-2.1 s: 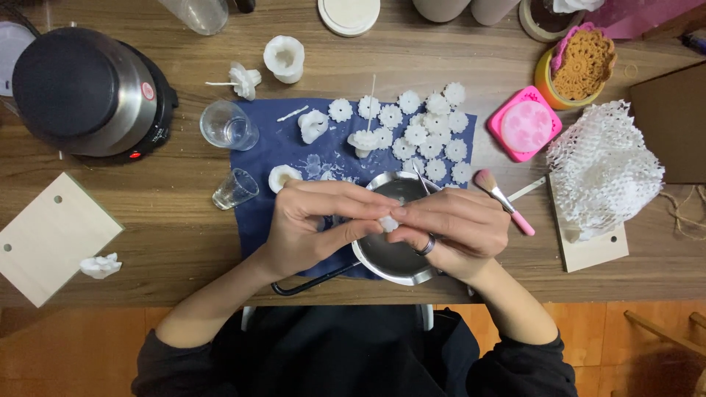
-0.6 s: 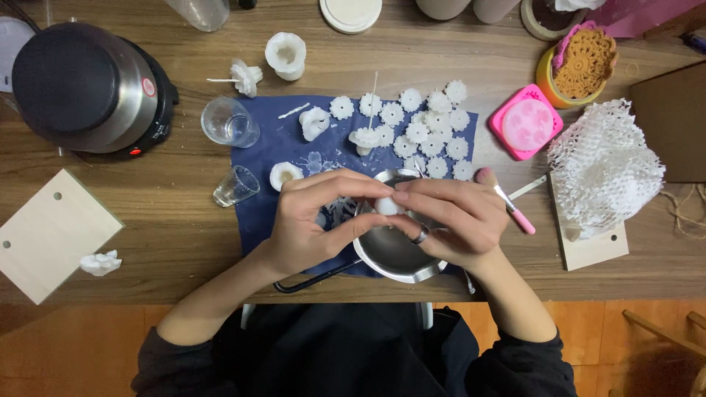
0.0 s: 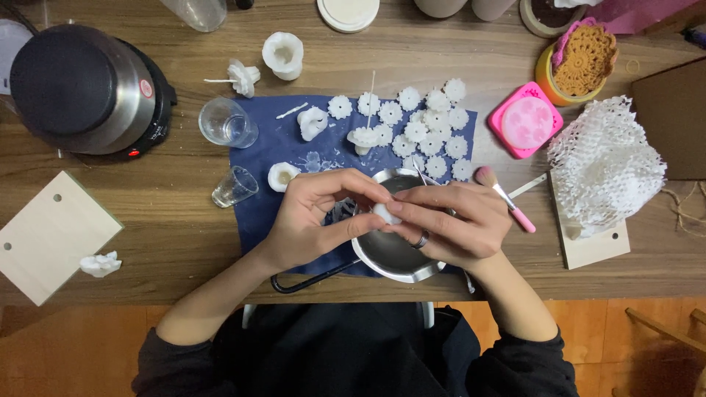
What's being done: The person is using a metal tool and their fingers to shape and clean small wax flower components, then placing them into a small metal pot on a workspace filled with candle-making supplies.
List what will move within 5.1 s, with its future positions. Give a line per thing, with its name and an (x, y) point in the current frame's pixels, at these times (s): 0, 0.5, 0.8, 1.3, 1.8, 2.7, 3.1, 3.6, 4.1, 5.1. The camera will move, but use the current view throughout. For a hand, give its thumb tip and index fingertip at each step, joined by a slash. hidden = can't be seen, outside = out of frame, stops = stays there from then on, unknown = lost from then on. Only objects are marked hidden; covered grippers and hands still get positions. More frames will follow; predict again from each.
small white wax ball: (385, 214) (384, 211) (375, 201) (375, 198) (390, 226) (385, 230) (385, 221) (390, 228) (446, 211) (439, 212)
thin metal sculpting tool: (425, 184) (425, 184) (425, 184) (427, 214) (425, 296) (451, 256) (428, 239) (429, 255) hidden hidden
left hand: (385, 221)/(390, 200) (384, 219)/(390, 202) (378, 215)/(380, 189) (375, 210)/(381, 191) (395, 236)/(397, 217) (391, 243)/(393, 220) (391, 230)/(401, 214) (399, 241)/(407, 211) (430, 218)/(462, 153) (424, 227)/(439, 198)
right hand: (386, 215)/(386, 208) (407, 225)/(409, 214) (442, 231)/(415, 206) (442, 204)/(451, 218) (431, 278)/(432, 269) (463, 252)/(448, 240) (444, 240)/(435, 238) (422, 235)/(427, 222) (433, 237)/(456, 188) (430, 240)/(442, 209)

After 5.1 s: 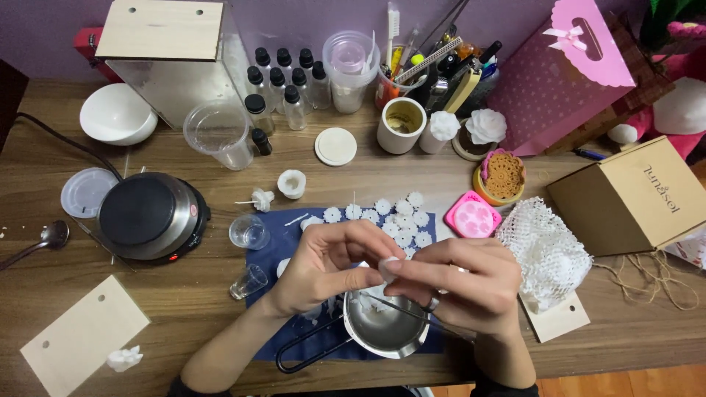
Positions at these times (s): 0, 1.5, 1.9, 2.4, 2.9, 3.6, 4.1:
small white wax ball: (389, 268) (395, 260) (393, 264) (396, 269) (396, 263) (399, 286) (398, 290)
thin metal sculpting tool: (414, 314) (416, 319) (417, 320) (411, 320) (391, 318) (421, 323) (428, 323)
left hand: (383, 279)/(389, 260) (398, 281)/(395, 250) (394, 279)/(393, 259) (395, 278)/(401, 263) (392, 273)/(393, 250) (395, 293)/(404, 270) (398, 299)/(403, 278)
right hand: (386, 286)/(389, 265) (404, 264)/(399, 256) (418, 283)/(400, 265) (417, 298)/(399, 272) (432, 299)/(400, 272) (441, 293)/(413, 284) (427, 276)/(403, 282)

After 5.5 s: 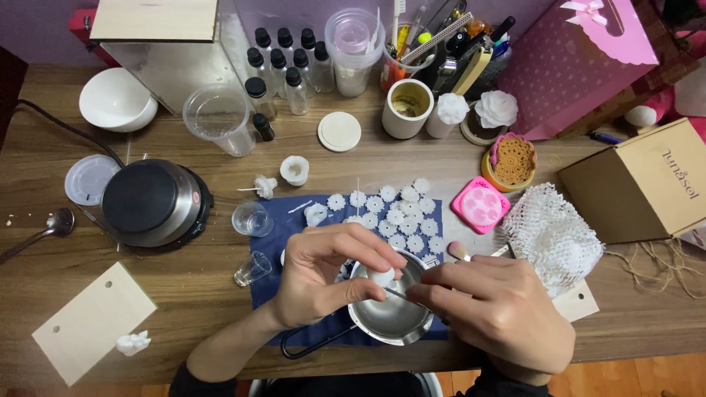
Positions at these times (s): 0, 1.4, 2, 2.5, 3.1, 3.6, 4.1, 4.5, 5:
small white wax ball: (382, 276) (358, 218) (358, 224) (357, 221) (360, 231) (370, 242) (377, 240) (396, 268) (400, 267)
thin metal sculpting tool: (422, 305) (412, 301) (412, 301) (416, 303) (418, 302) (409, 299) (406, 303) (412, 313) (410, 315)
left hand: (388, 296)/(383, 273) (334, 220)/(360, 205) (333, 221)/(360, 208) (343, 219)/(356, 205) (344, 226)/(361, 216) (356, 240)/(372, 230) (368, 247)/(375, 233) (388, 271)/(397, 257) (390, 270)/(396, 263)
right hand: (435, 288)/(414, 290) (438, 285)/(427, 299) (428, 285)/(421, 297) (428, 289)/(418, 290) (442, 300)/(422, 283) (410, 291)/(452, 305) (427, 301)/(417, 312) (402, 283)/(420, 264) (410, 275)/(396, 268)

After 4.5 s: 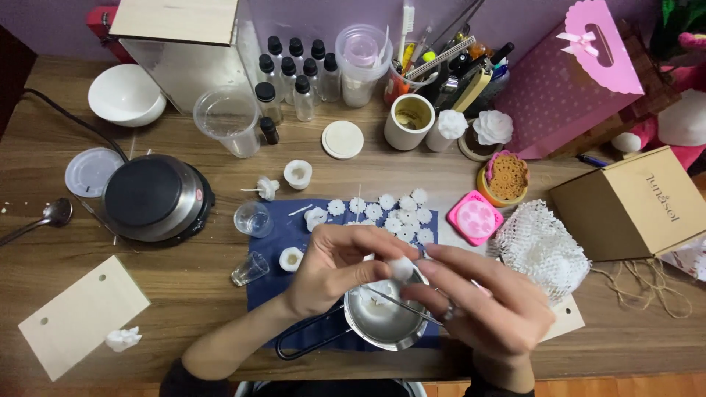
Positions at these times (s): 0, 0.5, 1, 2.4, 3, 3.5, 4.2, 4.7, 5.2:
left hand: (392, 270)/(401, 258) (394, 270)/(400, 263) (406, 275)/(408, 242) (404, 274)/(425, 260) (405, 272)/(421, 273) (408, 281)/(416, 270) (405, 290)/(421, 258) (411, 298)/(417, 250) (414, 294)/(411, 271)
right hand: (405, 283)/(423, 264) (413, 275)/(401, 267) (423, 284)/(413, 254) (410, 271)/(402, 249) (413, 272)/(403, 247) (407, 276)/(400, 256) (402, 275)/(401, 259) (407, 277)/(400, 251) (407, 275)/(397, 258)

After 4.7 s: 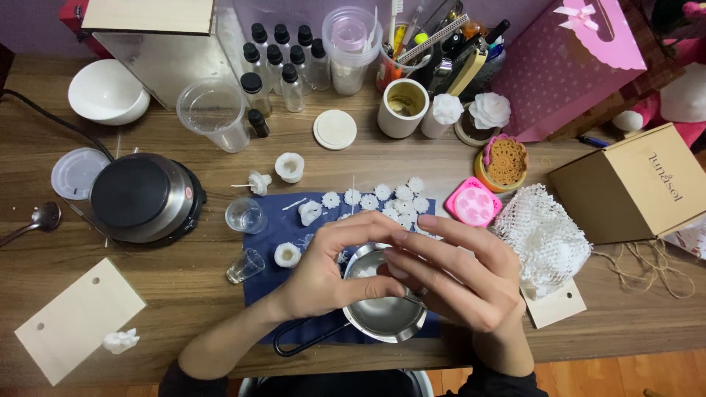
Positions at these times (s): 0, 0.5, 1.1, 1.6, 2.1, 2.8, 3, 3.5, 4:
left hand: (405, 293)/(410, 244) (408, 289)/(404, 266) (410, 283)/(406, 260) (398, 288)/(392, 263) (390, 291)/(388, 266) (395, 295)/(388, 276) (396, 312)/(391, 288) (392, 316)/(400, 287) (389, 316)/(404, 274)
right hand: (399, 273)/(392, 246) (399, 271)/(389, 253) (398, 276)/(384, 247) (398, 279)/(384, 253) (385, 276)/(379, 256) (391, 284)/(370, 259) (382, 290)/(374, 272) (382, 299)/(379, 277) (400, 291)/(395, 272)

